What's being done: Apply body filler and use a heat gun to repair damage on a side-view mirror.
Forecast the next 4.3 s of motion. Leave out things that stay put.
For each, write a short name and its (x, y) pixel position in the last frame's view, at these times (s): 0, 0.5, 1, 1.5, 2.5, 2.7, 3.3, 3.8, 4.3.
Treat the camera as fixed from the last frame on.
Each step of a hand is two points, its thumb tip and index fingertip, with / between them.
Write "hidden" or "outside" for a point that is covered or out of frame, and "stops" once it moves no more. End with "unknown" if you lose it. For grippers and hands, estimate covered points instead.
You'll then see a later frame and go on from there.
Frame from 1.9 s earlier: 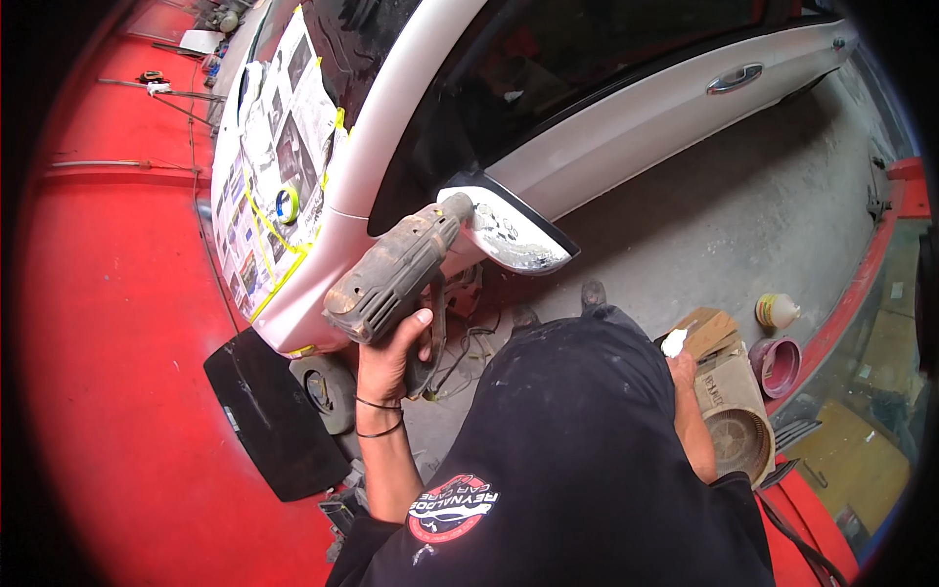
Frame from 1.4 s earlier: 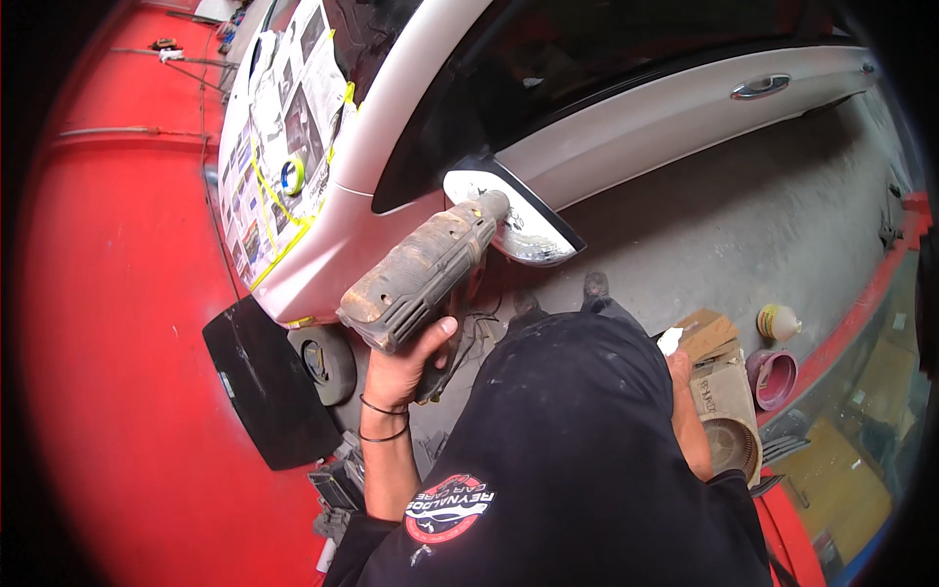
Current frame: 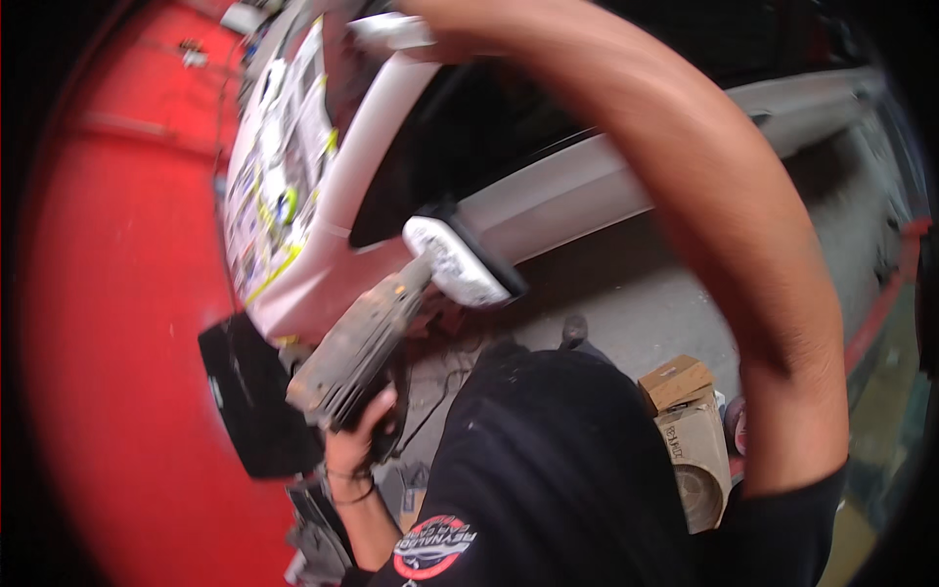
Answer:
grey heat gun: (357, 346) (372, 364) (366, 359) (354, 332) (341, 327) (347, 326) (329, 295) (326, 292) (326, 283)
flat metal filler spreader: hidden (653, 391) (630, 387) (579, 336) (476, 310) (471, 306) (477, 317) (470, 294) (467, 302)
white rag: (390, 29) (660, 371) (646, 373) (601, 368) (496, 340) (489, 337) (491, 348) (484, 324) (482, 329)
left hand: (389, 401)/(378, 382) (400, 405)/(389, 393) (384, 408)/(375, 381) (357, 382)/(357, 357) (341, 371)/(344, 346) (344, 375)/(347, 342) (324, 340)/(329, 318) (324, 334)/(325, 315) (323, 330)/(327, 308)
right hand: (570, 121)/(575, 114) (664, 388)/(670, 383) (638, 387)/(645, 380) (583, 345)/(594, 353) (475, 332)/(480, 323) (465, 337)/(466, 316) (471, 344)/(474, 322) (467, 332)/(471, 311) (466, 337)/(468, 319)

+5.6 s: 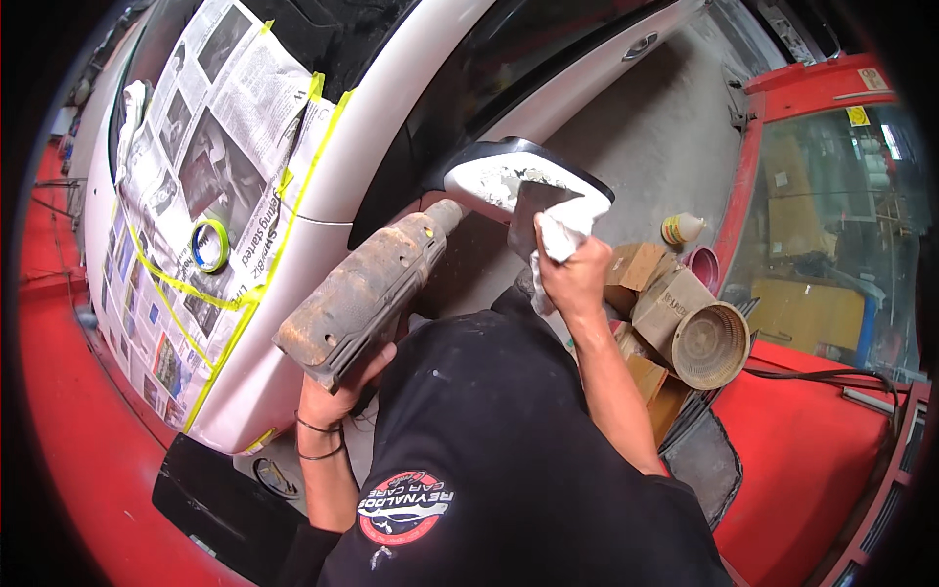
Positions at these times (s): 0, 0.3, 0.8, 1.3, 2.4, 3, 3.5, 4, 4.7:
grey heat gun: (364, 293) (384, 301) (449, 321) (489, 364) (490, 357) (496, 358) (434, 333) (371, 318) (342, 285)
flat metal filler spreader: (536, 213) (599, 190) (548, 208) (519, 201) (490, 178) (608, 124) (588, 219) (536, 222) (523, 204)
white rag: (566, 230) (636, 215) (625, 147) (567, 115) (538, 90) (652, 93) (632, 213) (576, 235) (552, 225)
left hand: (389, 353)/(373, 318) (413, 350)/(399, 332) (497, 351)/(483, 347) (543, 363)/(526, 358) (546, 361)/(526, 353) (555, 368)/(530, 356) (467, 396)/(435, 346) (394, 372)/(377, 331) (363, 355)/(353, 321)
right hand: (544, 232)/(551, 229) (599, 225)/(598, 206) (582, 216)/(552, 213) (554, 197)/(522, 207) (525, 165)/(492, 179) (637, 140)/(634, 129) (600, 227)/(612, 235) (537, 224)/(546, 228) (527, 228)/(531, 222)

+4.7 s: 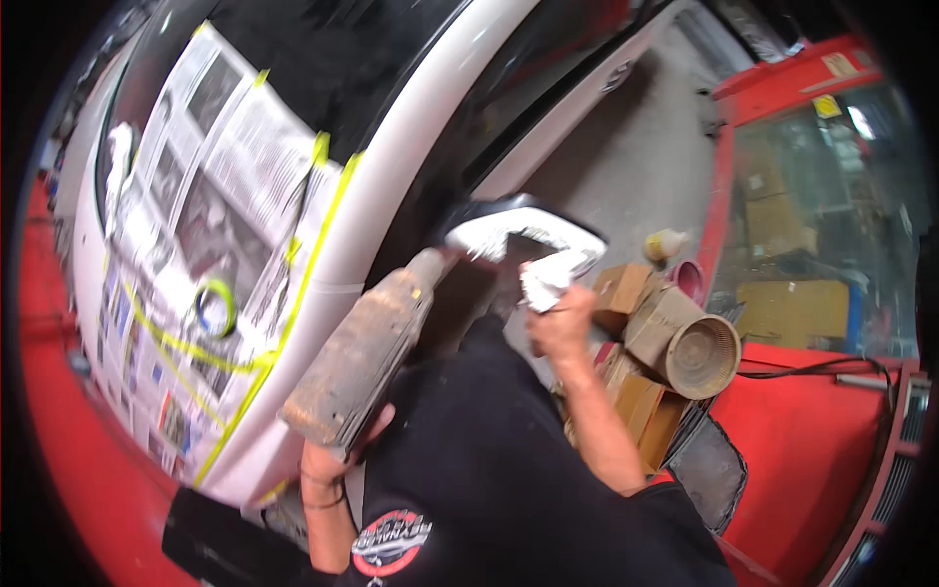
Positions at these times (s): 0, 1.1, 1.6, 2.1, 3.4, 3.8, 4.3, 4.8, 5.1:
grey heat gun: (359, 354) (376, 384) (370, 379) (363, 364) (362, 363) (358, 358) (362, 356) (388, 363) (390, 363)
flat metal filler spreader: (522, 261) (525, 277) (534, 283) (517, 268) (529, 274) (520, 265) (475, 264) (539, 236) (539, 240)
white rag: (550, 279) (565, 281) (576, 293) (546, 281) (572, 278) (563, 269) (504, 259) (582, 219) (580, 224)
left hand: (387, 418)/(375, 387) (407, 435)/(390, 405) (400, 426)/(386, 398) (391, 421)/(374, 391) (391, 415)/(378, 387) (385, 417)/(370, 385) (385, 415)/(369, 382) (412, 414)/(393, 378) (416, 412)/(403, 382)
right hand: (528, 284)/(530, 278) (531, 284)/(539, 286) (528, 290)/(535, 298) (526, 295)/(528, 288) (529, 279)/(535, 283) (522, 271)/(527, 274) (493, 269)/(505, 273) (540, 239)/(549, 248) (553, 241)/(561, 248)

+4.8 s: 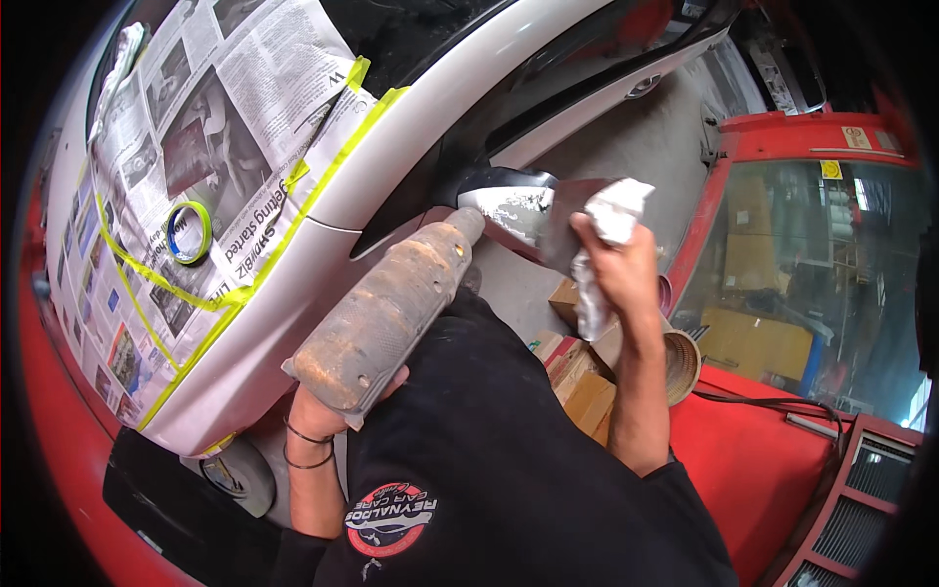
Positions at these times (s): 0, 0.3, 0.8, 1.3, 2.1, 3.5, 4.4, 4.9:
grey heat gun: (384, 316) (386, 316) (385, 307) (357, 292) (353, 286) (351, 316) (579, 388) (531, 403)
flat metal filler spreader: (568, 217) (565, 221) (555, 235) (541, 207) (555, 234) hidden (615, 250) (598, 234)
white rag: (615, 213) (609, 217) (604, 241) (584, 211) (600, 236) (549, 356) (650, 238) (633, 217)
left hand: (401, 377)/(387, 334) (405, 375)/(398, 340) (397, 374)/(392, 336) (373, 369)/(369, 329) (375, 352)/(368, 327) (378, 378)/(361, 343) (605, 415)/(589, 399) (570, 430)/(544, 417)
right hand: (569, 221)/(574, 232) (580, 226)/(584, 235) (570, 236)/(573, 239) (555, 212)/(562, 218) (566, 236)/(567, 241) (559, 373)/(560, 362) (626, 249)/(626, 256) (611, 233)/(612, 224)

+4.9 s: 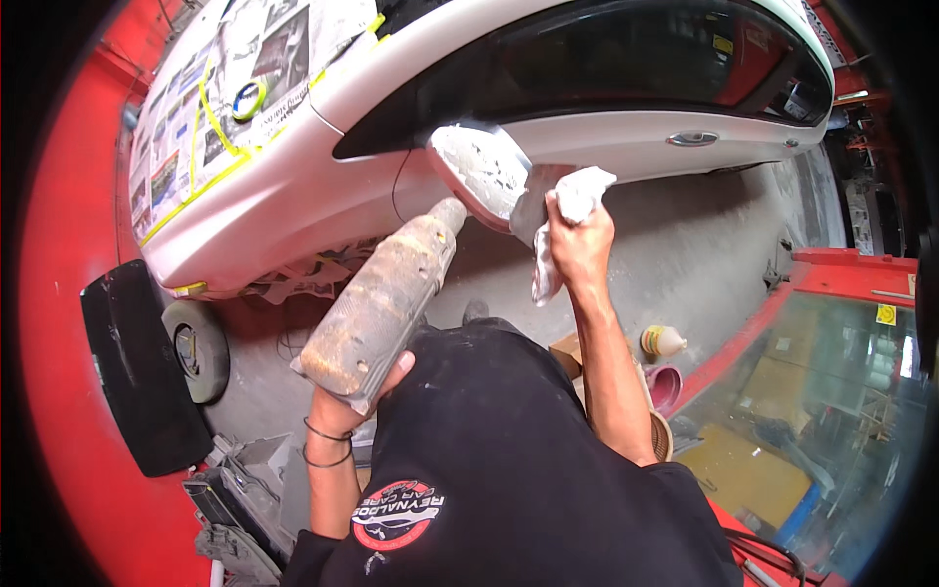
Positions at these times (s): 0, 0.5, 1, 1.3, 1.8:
grey heat gun: (380, 305) (361, 296) (466, 304) (532, 303) (548, 291)
flat metal filler spreader: (538, 200) (533, 136) (593, 255) (606, 286) hidden
white rag: (582, 194) (585, 129) (615, 290) (617, 276) (620, 268)
left hand: (408, 363)/(391, 335) (392, 349)/(382, 336) (514, 344)/(494, 333) (583, 332)/(567, 332) (604, 310)/(571, 298)
right hand: (550, 200)/(560, 198) (544, 142)/(558, 151) (606, 305)/(607, 305) (615, 293)/(611, 297) (624, 286)/(620, 288)

